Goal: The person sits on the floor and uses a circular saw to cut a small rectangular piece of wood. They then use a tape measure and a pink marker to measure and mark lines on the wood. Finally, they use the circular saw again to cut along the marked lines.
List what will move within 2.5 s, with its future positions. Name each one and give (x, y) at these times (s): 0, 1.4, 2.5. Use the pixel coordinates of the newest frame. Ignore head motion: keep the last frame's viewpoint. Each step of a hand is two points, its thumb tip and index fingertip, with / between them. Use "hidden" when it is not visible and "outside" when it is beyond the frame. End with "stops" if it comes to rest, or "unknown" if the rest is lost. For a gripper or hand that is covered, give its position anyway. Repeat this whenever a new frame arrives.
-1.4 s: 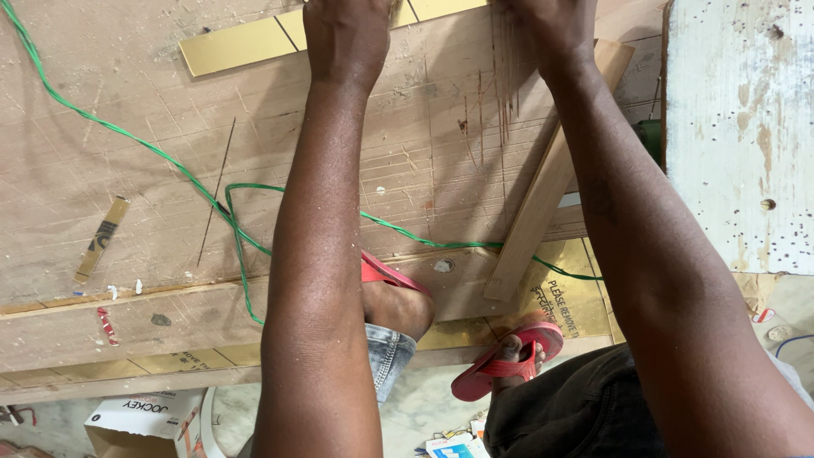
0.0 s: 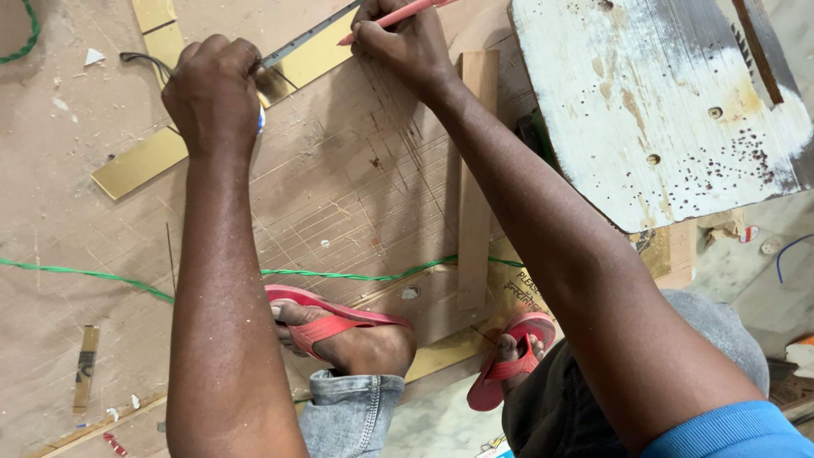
blue tape measure: (258, 118) (262, 82) (259, 59)
pink marker pen: (392, 18) (373, 29) hidden
left hand: (241, 64)/(251, 63) (236, 70)/(240, 70) (242, 47)/(238, 52)
right hand: (362, 30)/(360, 38) (358, 31)/(349, 41) (374, 16)/(379, 17)

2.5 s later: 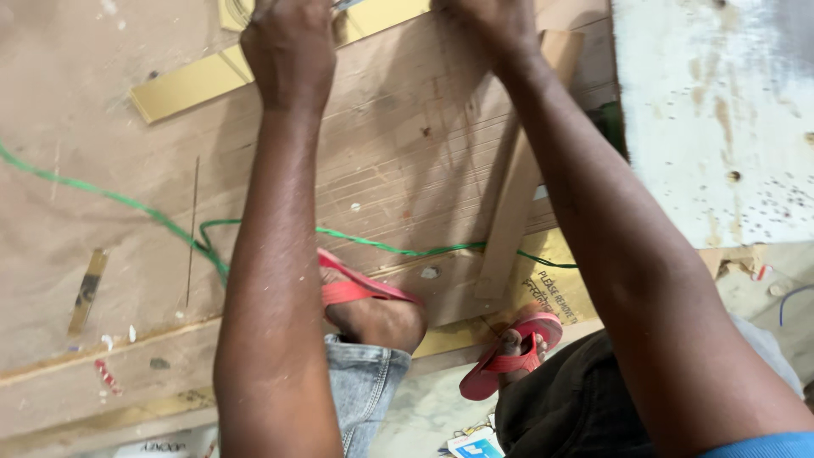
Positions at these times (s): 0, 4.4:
left hand: outside/(314, 5) outside/(316, 25)

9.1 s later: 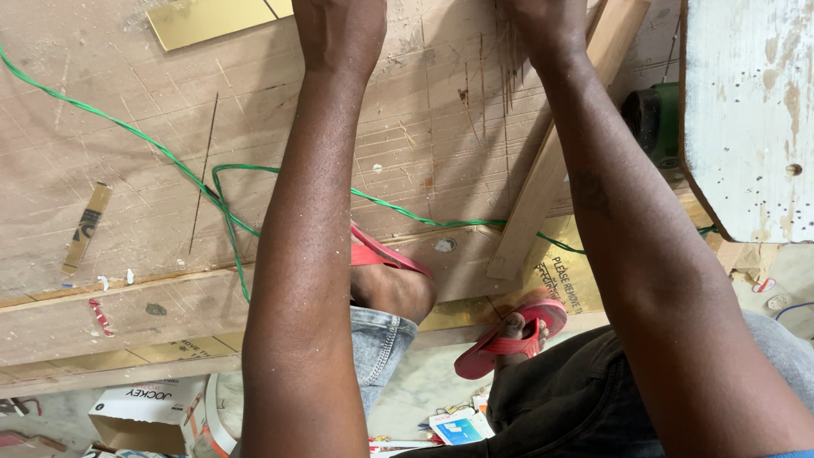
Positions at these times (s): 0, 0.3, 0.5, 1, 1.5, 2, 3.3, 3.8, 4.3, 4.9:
blue tape measure: hidden (365, 34) (290, 105) (263, 276) (255, 129) stops
pink marker pen: hidden hidden (581, 49) (500, 193) (488, 212) (484, 179) (408, 72) (401, 70) stops
wooden straightedge plank: (549, 165) (549, 165) (549, 165) (549, 165) (556, 132) (505, 47) outside outside outside outside
long gold laminate strip: (229, 15) (229, 15) (229, 15) (229, 15) (229, 15) outside outside stops

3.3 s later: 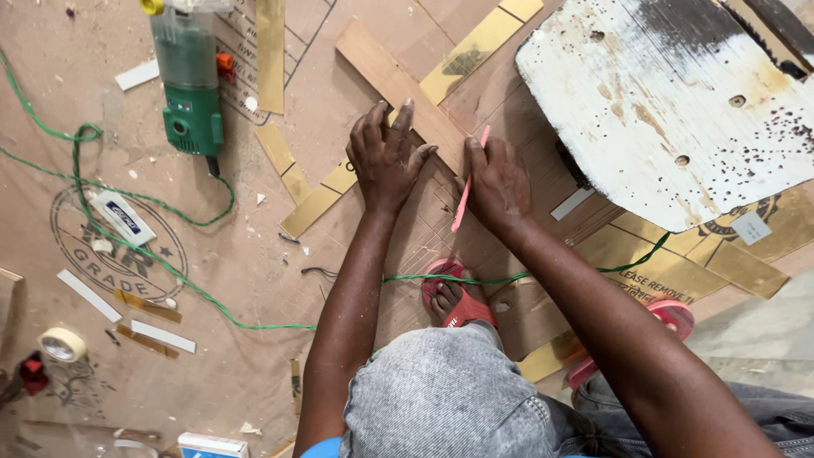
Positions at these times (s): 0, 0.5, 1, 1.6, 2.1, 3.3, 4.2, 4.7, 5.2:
pink marker pen: (469, 181) (469, 179) (467, 181) (467, 184) (466, 185) (471, 186) (469, 194) (511, 252) (435, 238)
wooden straightedge plank: (413, 108) (430, 99) (432, 98) (432, 100) (432, 100) (434, 103) (412, 123) (415, 148) (419, 150)
left hand: (436, 148)/(408, 103) (433, 148)/(407, 101) (431, 151)/(404, 102) (429, 153)/(404, 103) (431, 155)/(405, 104) (435, 157)/(407, 105) (432, 149)/(397, 87) (455, 167)/(403, 94) (455, 168)/(401, 95)
right hand: (461, 177)/(472, 137) (460, 180)/(469, 141) (452, 187)/(467, 143) (452, 188)/(466, 146) (451, 192)/(466, 148) (459, 185)/(469, 148) (466, 186)/(471, 154) (517, 235)/(512, 225) (471, 267)/(471, 246)

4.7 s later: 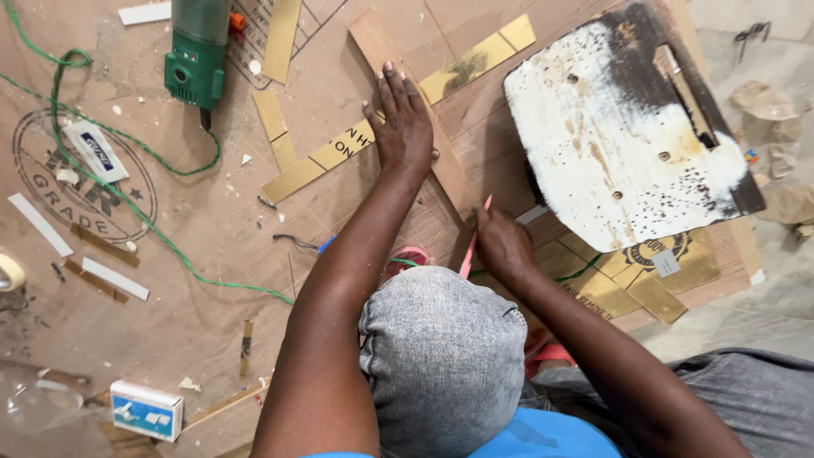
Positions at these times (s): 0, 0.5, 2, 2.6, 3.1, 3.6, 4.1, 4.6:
pink marker pen: (476, 238) (409, 213) (325, 249) stops
wooden straightedge plank: (415, 120) (419, 118) (422, 112) (435, 118) stops
green circular saw with white base board: (626, 130) (626, 130) (553, 132) (556, 99) (549, 106) (550, 96) (547, 98) (535, 73)
left hand: (434, 155)/(401, 75) (434, 156)/(398, 76) (430, 120)/(403, 63) (449, 150)/(414, 66) (441, 132)/(417, 61) (443, 129)/(416, 56) (434, 132)/(416, 64) (425, 123)/(419, 64)
right hand: (479, 227)/(476, 218) (434, 251)/(436, 232) (578, 190)/(578, 156) (554, 191)/(561, 166) (533, 196)/(542, 174) (545, 192)/(542, 173) (542, 197)/(546, 186) (534, 174)/(533, 166)

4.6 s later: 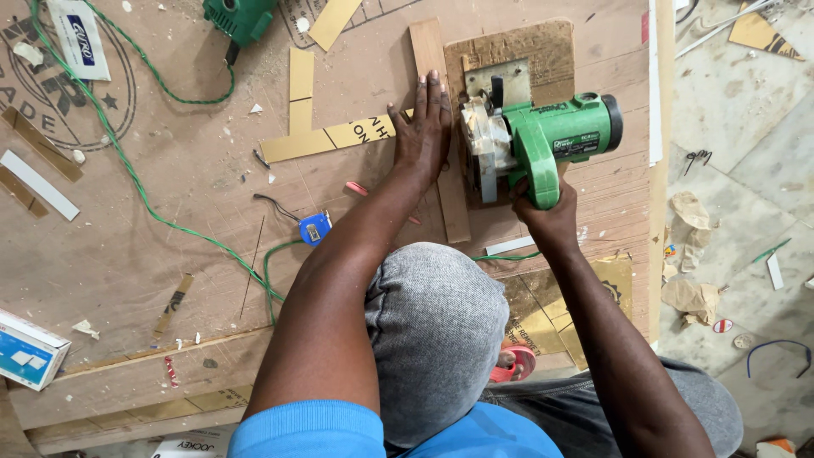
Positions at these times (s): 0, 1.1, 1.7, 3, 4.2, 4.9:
wooden straightedge plank: (441, 131) (440, 124) (444, 118) (453, 102) (453, 102) (456, 89)
green circular saw with white base board: (532, 127) (569, 101) (655, 202) (627, 209) (613, 203) (613, 203)
long gold laminate strip: (359, 131) (359, 131) (359, 131) (359, 131) (340, 102) (374, 102)
short gold laminate piece: hidden hidden (512, 71) (376, 52) (315, 72) (315, 72)
left hand: (426, 137)/(442, 87) (444, 156)/(438, 73) (442, 149)/(439, 67) (366, 95)/(365, 87) (328, 136)/(318, 108) (334, 152)/(329, 122)
right hand: (518, 199)/(519, 192) (617, 133)/(620, 108) (637, 266)/(631, 258) (587, 243)/(574, 230) (501, 255)/(496, 250) (451, 192)/(477, 168)

